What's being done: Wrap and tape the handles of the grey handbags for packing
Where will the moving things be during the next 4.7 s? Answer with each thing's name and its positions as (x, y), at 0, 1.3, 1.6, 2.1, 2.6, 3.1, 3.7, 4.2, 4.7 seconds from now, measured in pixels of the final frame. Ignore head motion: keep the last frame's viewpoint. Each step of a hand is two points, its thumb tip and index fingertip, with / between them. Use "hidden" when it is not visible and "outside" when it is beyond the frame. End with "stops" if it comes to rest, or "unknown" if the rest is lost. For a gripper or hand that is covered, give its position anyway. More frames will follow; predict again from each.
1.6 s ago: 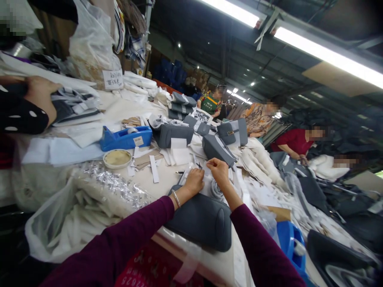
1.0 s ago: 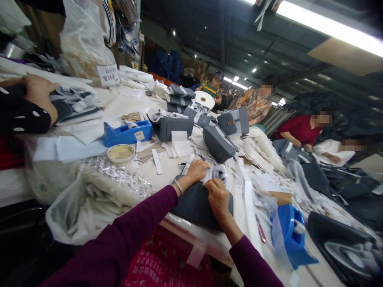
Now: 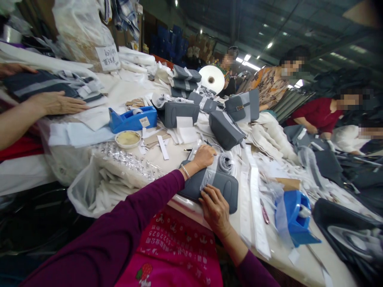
translucent white wrapping strip: (209, 175) (211, 175) (210, 175) (209, 175) (209, 172) (210, 173) (209, 173) (210, 171) (211, 167)
left hand: (213, 156)/(217, 157) (202, 189)/(213, 186) (202, 189)/(211, 188) (202, 190)/(212, 187) (200, 191)/(211, 189) (195, 193)/(205, 194) (197, 199)/(205, 186) (197, 196)/(206, 185) (196, 195)/(205, 188)
right hand: (203, 200)/(200, 193) (216, 227)/(213, 212) (210, 219)/(203, 217) (200, 219)/(192, 217) (207, 191)/(203, 193) (207, 190)/(205, 191) (205, 191)/(204, 195) (207, 186)/(204, 189) (207, 185)/(207, 181)

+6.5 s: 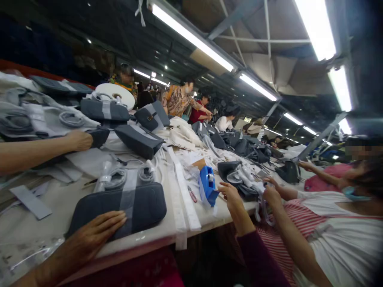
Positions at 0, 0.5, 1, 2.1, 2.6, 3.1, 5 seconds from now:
translucent white wrapping strip: (127, 203) (119, 206) (110, 209) (100, 227) (94, 228) (76, 196) (127, 213)
small piece of clear tape: hidden (215, 204) (213, 212) (118, 215) hidden hidden hidden
right hand: (218, 190)/(218, 185) (215, 198)/(215, 200) (216, 204)/(217, 210) (122, 214)/(126, 217) (117, 218)/(119, 217) (120, 209)/(119, 216) unknown

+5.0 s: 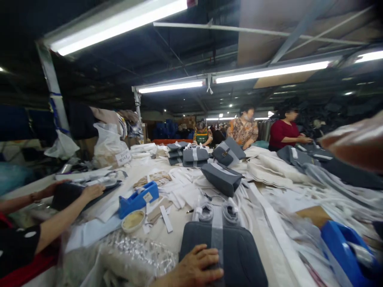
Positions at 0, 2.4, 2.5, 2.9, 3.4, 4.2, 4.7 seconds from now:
translucent white wrapping strip: (217, 243) hidden hidden hidden (204, 252) stops
brown hang tag with string: hidden (152, 169) (152, 169) (151, 169) (180, 175) (220, 261) (225, 255)
left hand: (202, 279)/(219, 271) (154, 157)/(154, 158) (153, 156)/(154, 157) (157, 154)/(158, 153) (175, 165)/(182, 157) (222, 254)/(228, 226) (242, 235)/(242, 238)

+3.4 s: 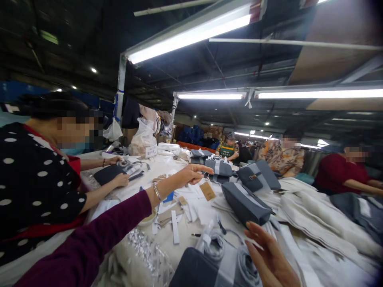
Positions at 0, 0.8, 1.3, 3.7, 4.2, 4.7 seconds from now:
brown hang tag with string: (207, 191) outside outside hidden hidden (250, 220)
left hand: (205, 179)/(213, 173) outside outside (237, 241)/(240, 237) (239, 232)/(242, 229) (238, 227)/(235, 221)
right hand: (252, 242)/(251, 227) outside outside/(256, 279) (245, 240)/(241, 240) (249, 225)/(248, 227) (250, 226)/(250, 230)

